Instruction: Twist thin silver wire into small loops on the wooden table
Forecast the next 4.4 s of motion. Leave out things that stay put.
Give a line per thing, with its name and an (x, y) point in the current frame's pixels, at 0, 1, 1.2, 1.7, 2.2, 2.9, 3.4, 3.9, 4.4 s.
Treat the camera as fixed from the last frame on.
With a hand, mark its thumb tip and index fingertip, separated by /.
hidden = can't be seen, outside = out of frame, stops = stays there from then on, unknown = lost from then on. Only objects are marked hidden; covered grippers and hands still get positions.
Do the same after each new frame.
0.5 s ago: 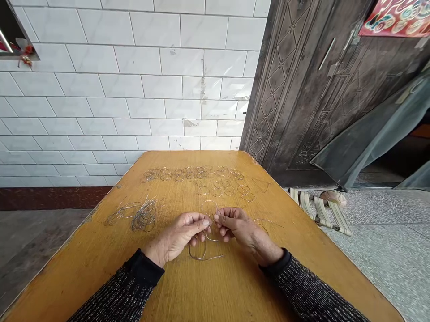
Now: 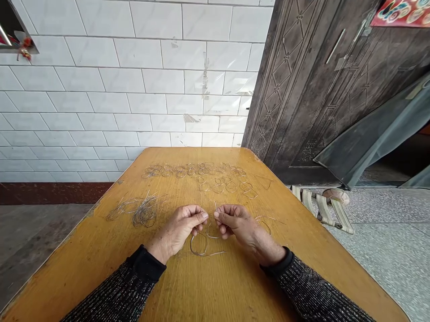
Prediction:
left hand: (208, 215)/(206, 223) (213, 219)/(210, 226) (208, 212)/(208, 214) (208, 212)/(213, 215) (209, 214)/(212, 213) (201, 206)/(205, 207) (200, 205)/(206, 203) (209, 213)/(210, 214) (207, 213)/(206, 212)
right hand: (213, 213)/(219, 223) (211, 213)/(218, 218) (212, 213)/(219, 217) (213, 217)/(219, 221) (215, 213)/(221, 217) (218, 204)/(213, 214) (209, 222)/(210, 225) (208, 219)/(211, 219) (213, 211)/(217, 218)

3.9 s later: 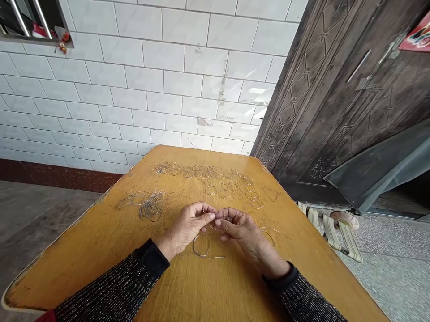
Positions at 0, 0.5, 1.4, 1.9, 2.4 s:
left hand: (216, 214)/(216, 215) (214, 214)/(212, 214) (217, 220)/(215, 224) (216, 221)/(214, 224) (209, 211)/(207, 212)

